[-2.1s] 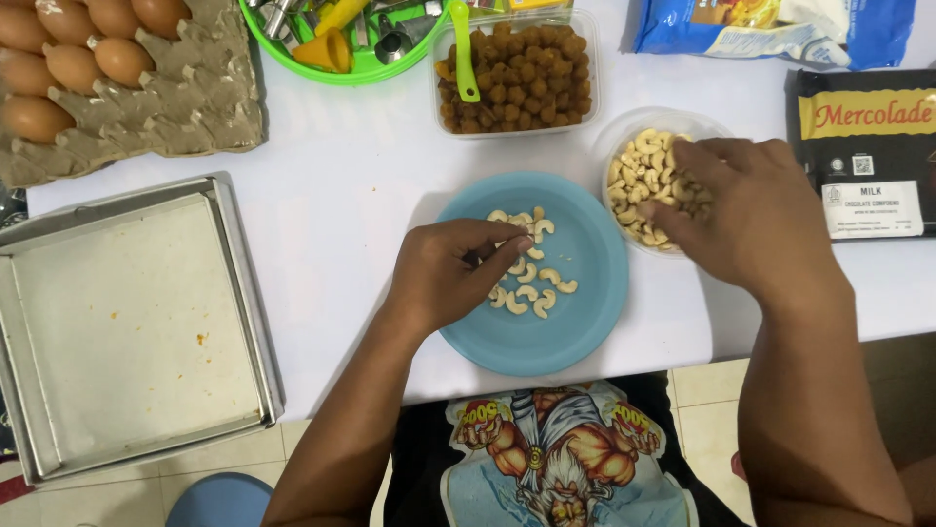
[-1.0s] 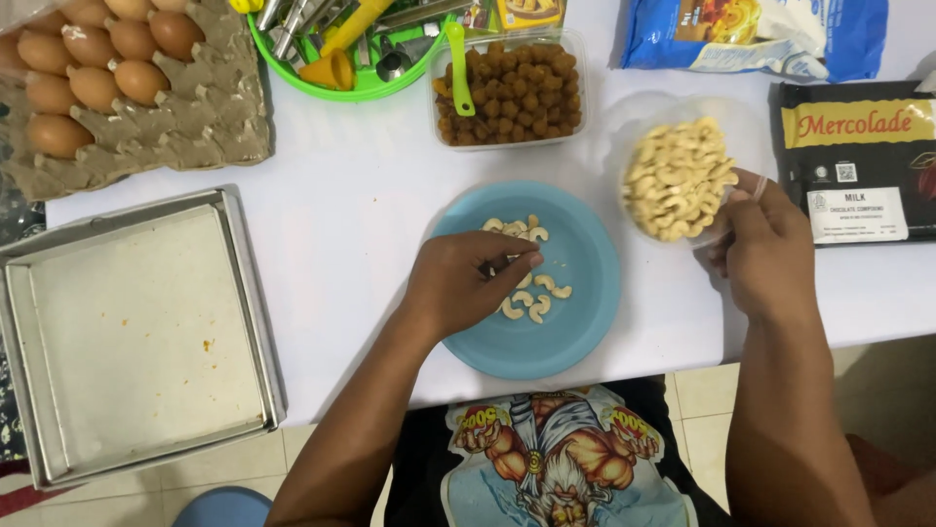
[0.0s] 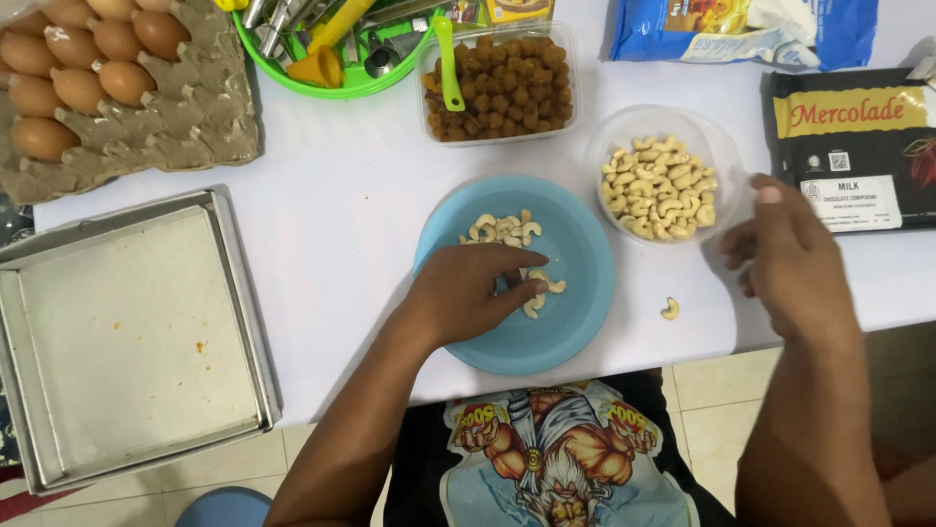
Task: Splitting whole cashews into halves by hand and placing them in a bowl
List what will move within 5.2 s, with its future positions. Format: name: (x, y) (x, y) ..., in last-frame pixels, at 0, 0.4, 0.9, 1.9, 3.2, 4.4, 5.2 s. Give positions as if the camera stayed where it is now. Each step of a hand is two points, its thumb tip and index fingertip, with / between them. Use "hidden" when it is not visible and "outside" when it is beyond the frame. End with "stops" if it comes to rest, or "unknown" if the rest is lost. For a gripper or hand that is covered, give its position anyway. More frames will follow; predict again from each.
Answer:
cashew nut: (670, 307) (673, 305) (624, 287) (510, 244) (510, 236) (516, 251) (506, 251)
left hand: (542, 284)/(547, 262) (540, 280)/(546, 262) (536, 281)/(542, 258) (529, 246)/(533, 216) (519, 246)/(516, 236) (524, 260)/(523, 252) (510, 258)/(518, 244)
right hand: (770, 190)/(750, 187) (665, 320)/(685, 321) (670, 292)/(686, 288) (563, 220)/(559, 223) (528, 242)/(526, 227) (532, 253)/(534, 250) (529, 251)/(530, 246)

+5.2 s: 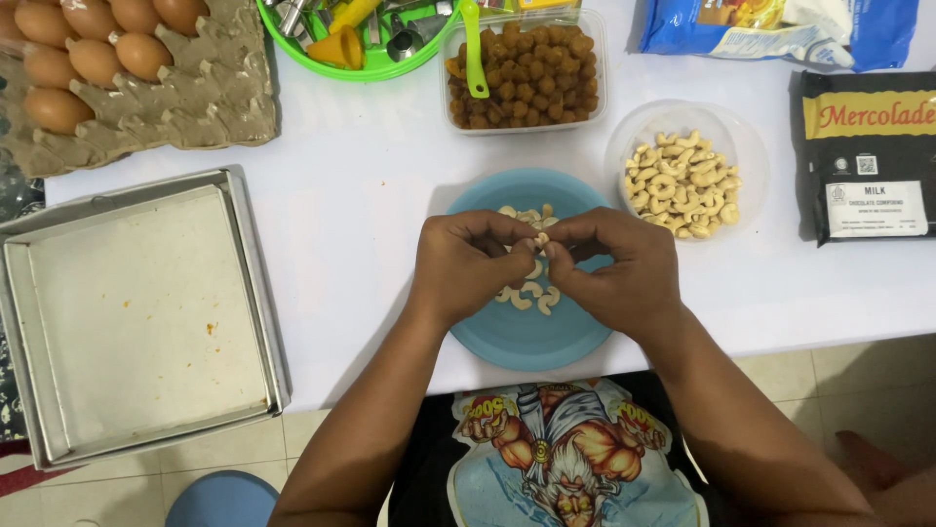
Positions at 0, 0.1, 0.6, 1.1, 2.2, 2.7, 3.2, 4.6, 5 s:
cashew nut: (541, 239) (541, 236) (554, 254) (559, 247) (564, 238) (570, 238) (564, 235) (562, 241) (564, 243)
left hand: (527, 250)/(536, 236) (530, 250)/(534, 234) (546, 261)/(545, 247) (555, 253)/(556, 236) (561, 243)/(556, 233) (561, 240)/(562, 238) (562, 243)/(553, 240) (558, 249)/(557, 244) (560, 252)/(560, 256)
right hand: (548, 243)/(550, 238) (547, 241)/(549, 234) (558, 257)/(555, 250) (566, 251)/(557, 238) (575, 243)/(569, 238) (571, 243)/(571, 239) (570, 245)/(570, 235) (571, 250)/(564, 243) (566, 254)/(564, 247)

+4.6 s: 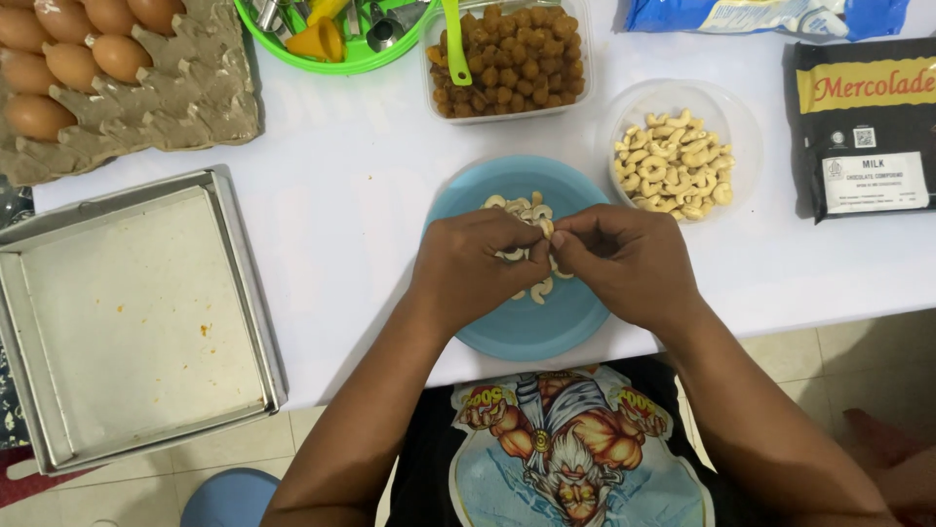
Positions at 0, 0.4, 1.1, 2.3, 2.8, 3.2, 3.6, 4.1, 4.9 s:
cashew nut: (548, 230) (550, 232) (552, 236) (561, 223) (573, 216) (567, 220) (569, 222) (579, 236) hidden
left hand: (544, 238)/(543, 233) (546, 241)/(546, 246) (541, 252)/(542, 248) (559, 232)/(563, 229) (565, 221)/(570, 214) (562, 228)/(561, 221) (559, 233)/(562, 223) (567, 247)/(570, 236) (543, 234)/(557, 194)
right hand: (558, 239)/(551, 232) (553, 243)/(551, 237) (556, 249)/(555, 243) (575, 237)/(576, 230) (579, 228)/(579, 220) (574, 234)/(577, 223) (577, 233)/(572, 226) (582, 245)/(573, 242) (577, 228)/(580, 210)

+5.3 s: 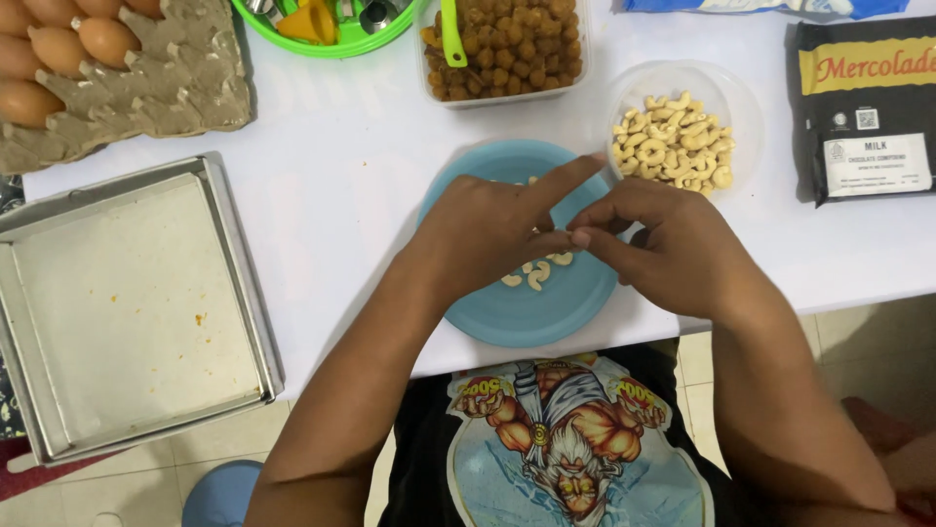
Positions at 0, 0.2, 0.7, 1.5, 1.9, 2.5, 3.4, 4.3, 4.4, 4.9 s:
left hand: (575, 237)/(591, 158) (563, 224)/(556, 204) (509, 207)/(517, 202) (488, 198)/(491, 189) (479, 207)/(478, 202) (510, 215)/(513, 191) (530, 217)/(537, 188) (578, 192)/(579, 199) (577, 194)/(584, 186) (571, 195)/(571, 197)
right hand: (584, 230)/(582, 223) (626, 202)/(621, 196) (554, 236)/(556, 229) (544, 238)/(557, 238) (649, 122)/(658, 127) (692, 155)/(701, 132) (648, 159)/(647, 135) (621, 188)/(628, 163) (589, 211)/(603, 188) (598, 206)/(594, 192)

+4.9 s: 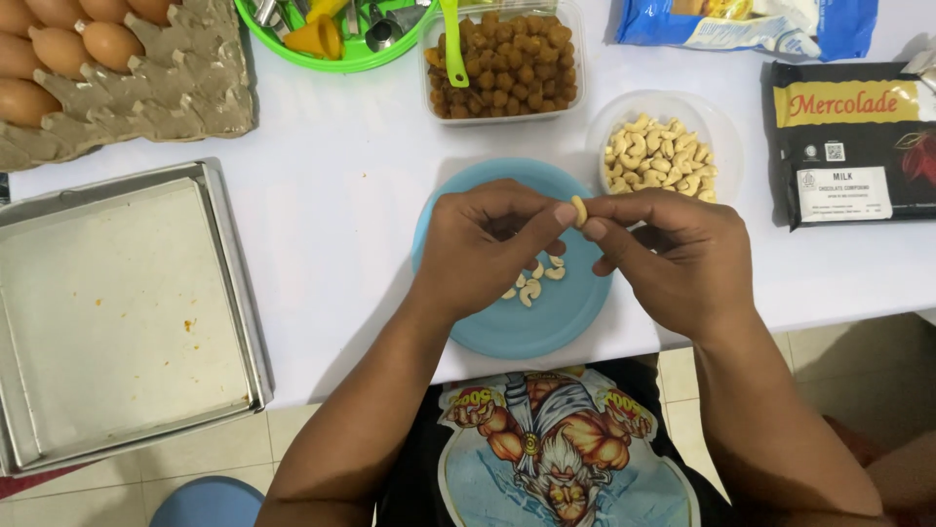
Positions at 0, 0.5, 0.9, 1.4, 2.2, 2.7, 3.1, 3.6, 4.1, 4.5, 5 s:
cashew nut: (579, 211) (558, 223) (551, 240) (539, 246) (538, 245) (545, 246) (548, 249) (545, 245) (538, 248) (534, 245) (500, 313)
left hand: (566, 211)/(566, 214) (555, 238)/(554, 228) (553, 258)/(545, 243) (538, 263)/(535, 253) (534, 260)/(528, 252) (537, 256)/(535, 254) (538, 261)/(538, 258) (536, 258)/(537, 251) (524, 258)/(533, 245) (526, 262)/(526, 244) (469, 303)/(478, 302)
right hand: (591, 222)/(587, 209) (572, 229)/(570, 224) (567, 249)/(561, 249) (549, 258)/(552, 252) (540, 255)/(546, 247) (549, 258)/(553, 248) (553, 258)/(557, 251) (557, 254)/(558, 246) (560, 252)/(548, 244) (542, 249)/(544, 239) (514, 306)/(507, 304)

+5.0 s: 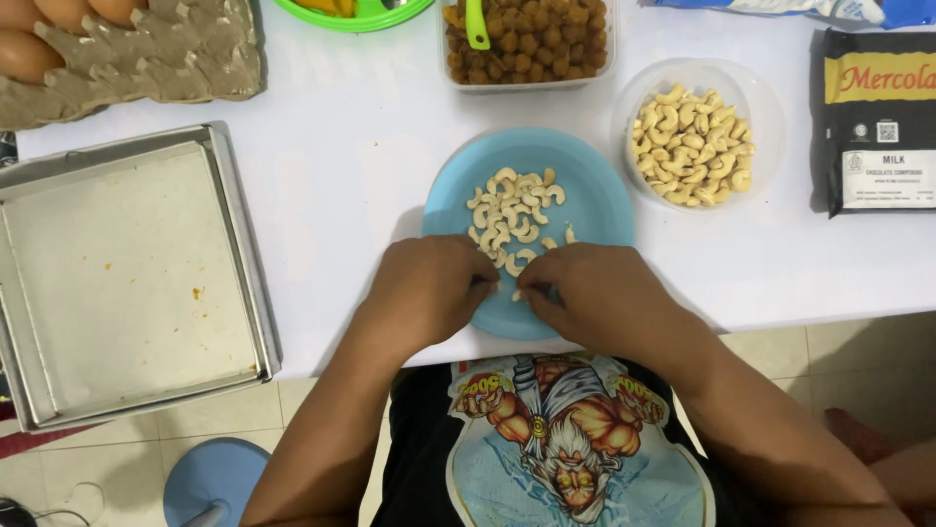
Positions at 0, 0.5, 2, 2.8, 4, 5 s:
cashew nut: hidden hidden hidden hidden (599, 190) (590, 215)
left hand: (484, 283)/(494, 282) (516, 243)/(520, 240) (553, 228)/(557, 210) (553, 231)/(558, 211) (588, 196)/(592, 200) (585, 233)/(584, 229)
right hand: (531, 287)/(524, 285) (637, 185)/(624, 174) (713, 175)/(696, 169) (683, 167)/(676, 146) (613, 203)/(603, 185) (598, 229)/(594, 217)

